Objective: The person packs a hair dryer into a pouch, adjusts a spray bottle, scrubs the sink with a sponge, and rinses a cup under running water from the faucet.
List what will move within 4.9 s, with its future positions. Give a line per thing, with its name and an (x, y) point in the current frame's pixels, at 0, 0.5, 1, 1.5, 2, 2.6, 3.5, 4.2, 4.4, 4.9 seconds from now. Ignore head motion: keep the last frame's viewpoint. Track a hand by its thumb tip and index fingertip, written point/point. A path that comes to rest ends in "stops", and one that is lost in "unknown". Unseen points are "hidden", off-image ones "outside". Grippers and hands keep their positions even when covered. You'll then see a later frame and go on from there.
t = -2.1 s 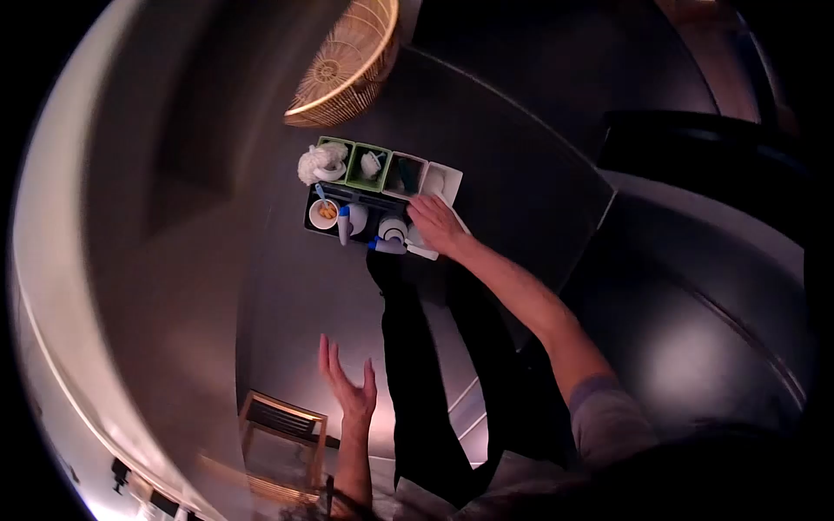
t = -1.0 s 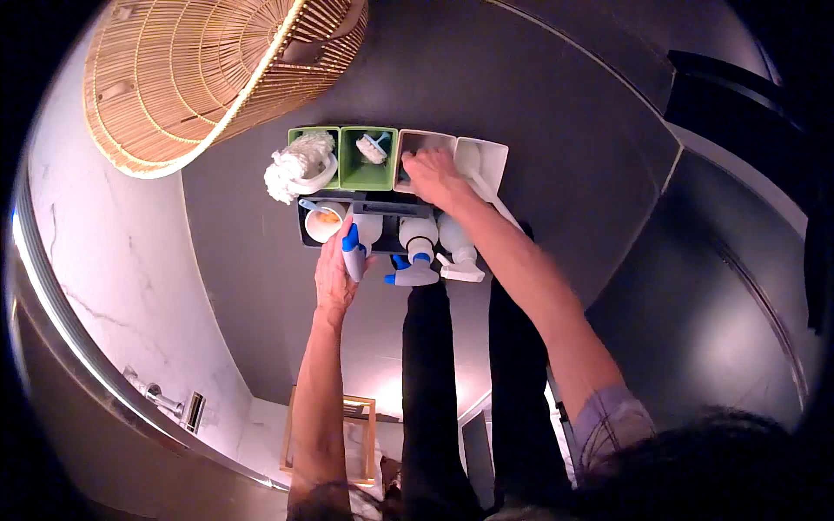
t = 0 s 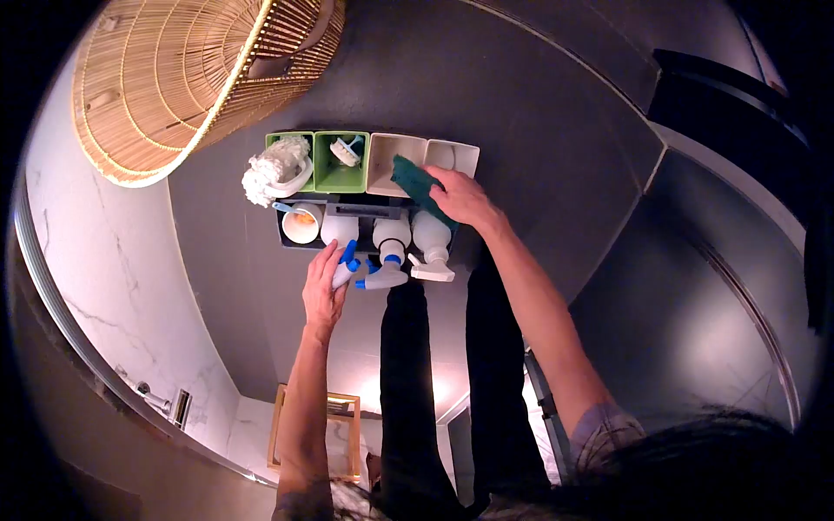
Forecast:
green scouring sponge: (420, 186) (413, 182) (421, 208) (416, 204) (454, 284) (176, 495) (204, 498) (110, 455) (221, 495) (182, 475)
left hand: (346, 277)/(345, 249) (425, 278)/(392, 265) (454, 254)/(447, 229) (455, 244)/(444, 224) (435, 379)/(425, 357) outside outside stops
right hand: (434, 186)/(423, 172) (429, 185)/(417, 164) (445, 210)/(427, 198) (444, 206)/(424, 189) (486, 278)/(459, 245) (195, 511)/(191, 494) (205, 496)/(202, 498) (132, 467)/(131, 460) (227, 507)/(222, 503) (184, 477)/(182, 479)

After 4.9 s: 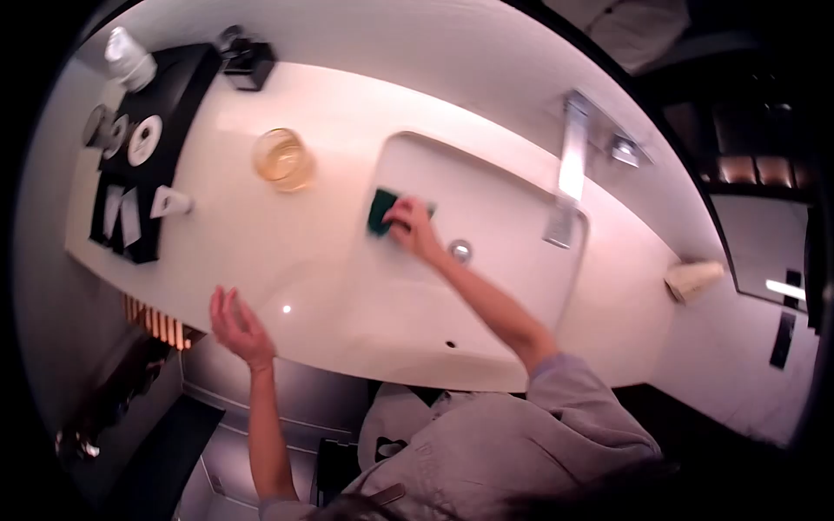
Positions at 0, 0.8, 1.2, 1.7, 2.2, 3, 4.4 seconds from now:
green scouring sponge: (390, 212) (493, 223) (355, 292) (499, 330) (498, 340) (495, 379) hidden
left hand: (241, 305)/(233, 291) (241, 304)/(232, 291) (241, 304)/(231, 291) (241, 304)/(230, 290) (244, 306)/(236, 293) (359, 335)/(353, 319) (318, 167)/(260, 138)
right hand: (409, 234)/(404, 224) (481, 233)/(481, 216) (353, 294)/(349, 278) (511, 331)/(506, 324) (492, 344)/(492, 342) (502, 378)/(502, 379) (492, 201)/(478, 201)

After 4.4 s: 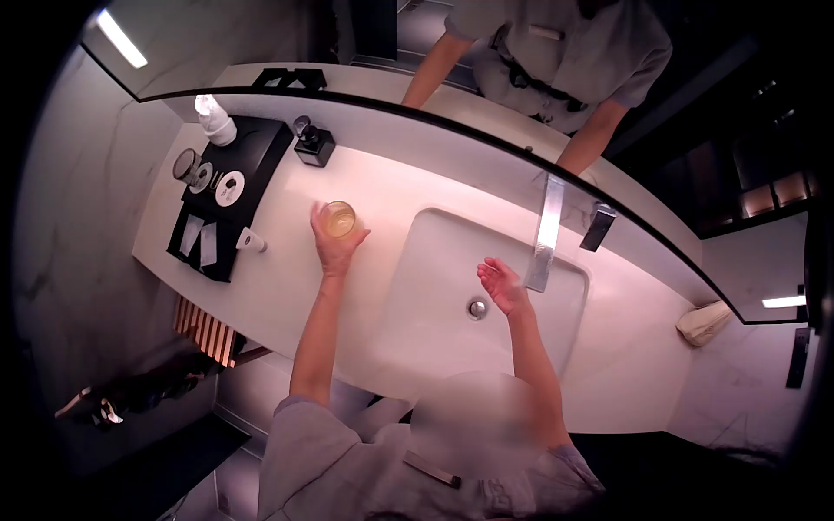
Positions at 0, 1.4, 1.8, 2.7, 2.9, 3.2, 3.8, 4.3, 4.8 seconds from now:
amber glass cup: (339, 220) (489, 286) (480, 294) (488, 285) (487, 284) (474, 280) (493, 299) (495, 295) (481, 280)
left hand: (367, 232)/(326, 206) (491, 275)/(489, 270) (473, 282)/(474, 277) (481, 269)/(485, 270) (477, 264)/(483, 269) (469, 267)/(469, 263) (477, 299)/(487, 309) (434, 331)/(434, 329) (369, 301)/(376, 299)
right hand: (499, 262)/(489, 263) (503, 286)/(497, 280) (487, 294)/(478, 301) (490, 293)/(488, 287) (486, 279)/(483, 278) (488, 274)/(476, 276) (483, 304)/(506, 284) (480, 297)/(502, 269) (469, 290)/(486, 264)

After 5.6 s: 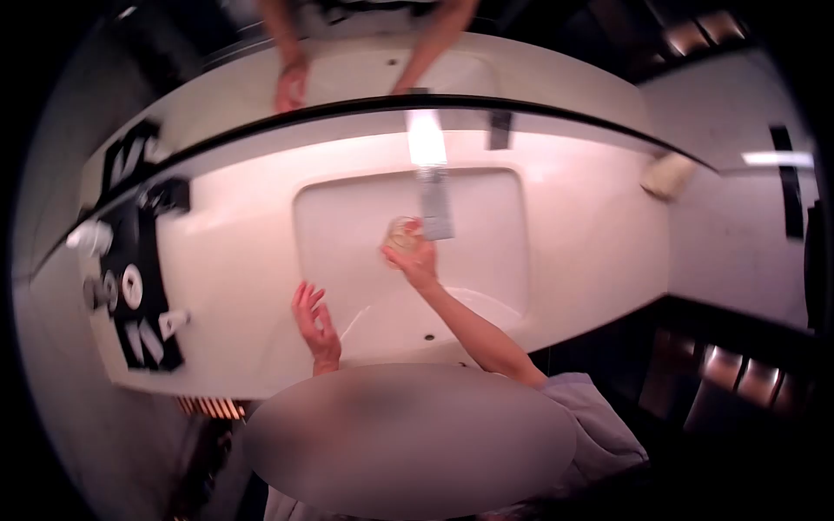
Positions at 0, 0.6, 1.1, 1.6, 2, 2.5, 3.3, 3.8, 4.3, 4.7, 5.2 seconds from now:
amber glass cup: (403, 240) (412, 255) (408, 236) (409, 238) (414, 231) (453, 241) (415, 236) (408, 226) (418, 231) (405, 232) (413, 241)
left hand: (325, 304)/(313, 285) (390, 234)/(416, 241) (400, 222)/(400, 213) (402, 233)/(397, 222) (391, 221)/(417, 218) (364, 255)/(364, 248) (399, 216)/(427, 215) (394, 208)/(419, 207) (399, 211)/(424, 213) (394, 215)/(423, 218) (389, 217)/(424, 218)
right hand: (389, 242)/(412, 219) (399, 274)/(417, 231) (413, 235)/(407, 224) (415, 229)/(409, 231) (397, 245)/(416, 216) (433, 260)/(417, 240) (400, 255)/(412, 215) (398, 247)/(400, 201) (400, 254)/(404, 215) (393, 256)/(400, 215) (396, 264)/(410, 219)

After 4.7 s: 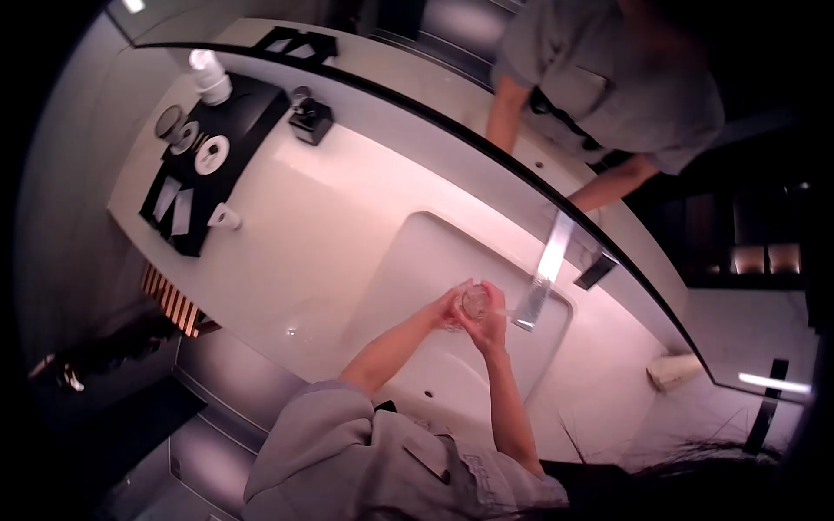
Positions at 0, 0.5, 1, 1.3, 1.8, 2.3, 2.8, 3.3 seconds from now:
amber glass cup: (474, 302) (478, 313) (475, 319) (470, 316) (486, 305) (481, 337) (477, 318) (485, 306)
dark purple cloth: hidden hidden hidden hidden hidden (131, 346) (114, 402) (295, 326)
left hand: (472, 283)/(490, 300) (472, 283)/(493, 301) (452, 351)/(446, 345) (457, 388)/(457, 374) (216, 421)/(217, 422) (130, 345)/(127, 341) (102, 423)/(99, 410) (315, 312)/(278, 278)
right hand: (457, 314)/(485, 288) (458, 322)/(492, 296) (496, 307)/(477, 296) (486, 305)/(480, 292) (487, 292)/(523, 292) (478, 318)/(513, 324) (478, 308)/(515, 313) (482, 303)/(515, 295)

